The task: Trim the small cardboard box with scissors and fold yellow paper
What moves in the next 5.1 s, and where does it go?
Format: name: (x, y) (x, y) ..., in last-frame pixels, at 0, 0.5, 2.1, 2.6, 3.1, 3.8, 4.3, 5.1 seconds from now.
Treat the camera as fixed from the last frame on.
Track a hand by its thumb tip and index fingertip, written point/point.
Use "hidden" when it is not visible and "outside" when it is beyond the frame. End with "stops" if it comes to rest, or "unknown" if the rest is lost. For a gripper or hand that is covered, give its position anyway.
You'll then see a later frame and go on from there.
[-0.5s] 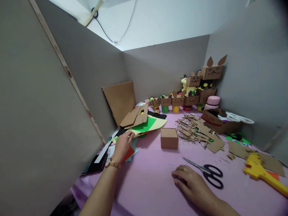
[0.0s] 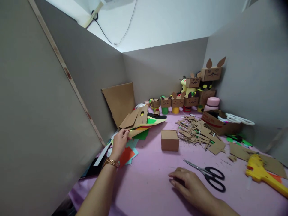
pale yellow paper sheet: (148, 124) (146, 133) (131, 180) (139, 186) (147, 191) (149, 186) (144, 187) (172, 192)
green paper sheet: (151, 121) (144, 127) (128, 142) (128, 154) (127, 169) (131, 162) (125, 144) (117, 154)
stack of black and red sheets: (156, 116) (156, 117) (147, 130) stops
left hand: (129, 130)/(130, 133) (135, 149)/(137, 146) unknown
right hand: (174, 181)/(167, 179) (154, 153)/(152, 156) (153, 173)/(151, 180) (165, 199)/(165, 198) (160, 208)/(146, 196) (166, 212)/(153, 205) (167, 211)/(154, 204) (206, 177)/(212, 195)

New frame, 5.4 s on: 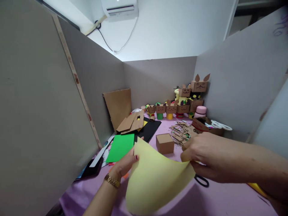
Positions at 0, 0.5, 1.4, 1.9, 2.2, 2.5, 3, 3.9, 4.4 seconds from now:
pale yellow paper sheet: (157, 177) (161, 155) (161, 154) (166, 165) (169, 176) (183, 167) (188, 173) (151, 184) (149, 167)
stack of black and red sheets: (148, 130) (148, 130) (148, 130) (148, 130) (148, 130) (148, 130) (148, 130) (144, 120) (139, 117)
left hand: (137, 155)/(144, 139) (127, 144)/(127, 138) (134, 153)/(133, 149) (136, 152)/(135, 150) (139, 162)/(141, 163) (128, 158)/(129, 157) (139, 153)/(142, 143) (130, 129)/(128, 126) (127, 124)/(125, 122)
right hand: (194, 163)/(198, 175) (198, 141)/(192, 129) (194, 154)/(187, 148) (189, 156)/(182, 154) (191, 168)/(183, 164) (200, 166)/(195, 161) (210, 178)/(197, 174) (181, 189)/(170, 186) (163, 172)/(156, 174)

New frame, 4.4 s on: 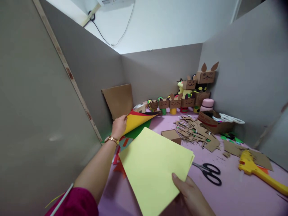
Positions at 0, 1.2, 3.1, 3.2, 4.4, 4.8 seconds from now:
pale yellow paper sheet: (155, 167) (147, 140) (154, 137) stops
green paper sheet: hidden (123, 133) (126, 126) stops
bright yellow paper sheet: (136, 122) (143, 131) (143, 141) stops
stack of black and red sheets: (142, 113) (151, 115) (146, 108) (145, 108) (144, 112) (145, 110)
left hand: (129, 121)/(127, 119) (135, 134)/(136, 132) (135, 136)/(141, 137) (135, 137)/(142, 137) (131, 134)/(133, 133) (136, 139)/(140, 140)
right hand: (171, 172)/(163, 173) (136, 148)/(136, 145) (143, 139)/(144, 142) stops

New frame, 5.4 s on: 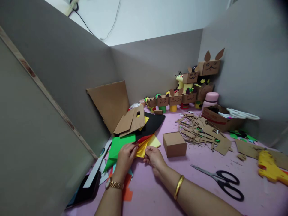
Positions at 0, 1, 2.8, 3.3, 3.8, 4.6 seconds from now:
bright yellow paper sheet: (143, 148) (144, 148) hidden hidden hidden (139, 140)

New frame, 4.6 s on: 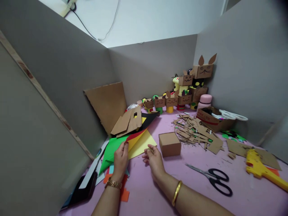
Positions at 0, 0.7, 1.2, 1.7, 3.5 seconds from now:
green paper sheet: (112, 151) (115, 148) (113, 148) (111, 150) (104, 153)
bright yellow paper sheet: (135, 141) (140, 151) (140, 150) (140, 149) hidden
stack of black and red sheets: (145, 124) (147, 128) (146, 127) (146, 127) (137, 130)
left hand: (128, 143)/(131, 144) (134, 146)/(137, 145) (133, 151)/(138, 143) (135, 148)/(139, 145) (130, 143)/(132, 142)
right hand: (146, 148)/(148, 146) (139, 147)/(138, 143) (137, 145)/(137, 144) (140, 143)/(138, 143) unknown

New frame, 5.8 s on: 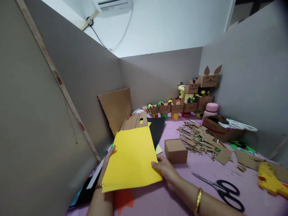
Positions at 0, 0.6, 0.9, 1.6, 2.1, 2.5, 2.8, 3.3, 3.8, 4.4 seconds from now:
black-handled scissors: (219, 188) (219, 188) (216, 182) (213, 152) (222, 159) stops
bright yellow paper sheet: (132, 158) (135, 155) (136, 149) (140, 149) stops
small cardboard box: (176, 151) (176, 151) (176, 151) (175, 148) (175, 146) (181, 144) (178, 144) (181, 144) (181, 146) (182, 148)
left hand: (118, 147)/(128, 150) (124, 152)/(120, 145) (120, 144)/(116, 142) (170, 142)/(159, 137) (170, 142)/(163, 138) (176, 139)/(168, 136) (169, 138)/(168, 136) (176, 139)/(168, 135) (174, 140)/(167, 135) (152, 165)/(144, 150)
right hand: (150, 162)/(151, 159) (194, 177)/(185, 164) (212, 185)/(206, 173) (208, 150)/(204, 147) (190, 137)/(182, 137) (194, 136)/(184, 133) (197, 136)/(187, 132) (196, 136)/(186, 132) (194, 139)/(186, 134) (198, 142)/(192, 138)

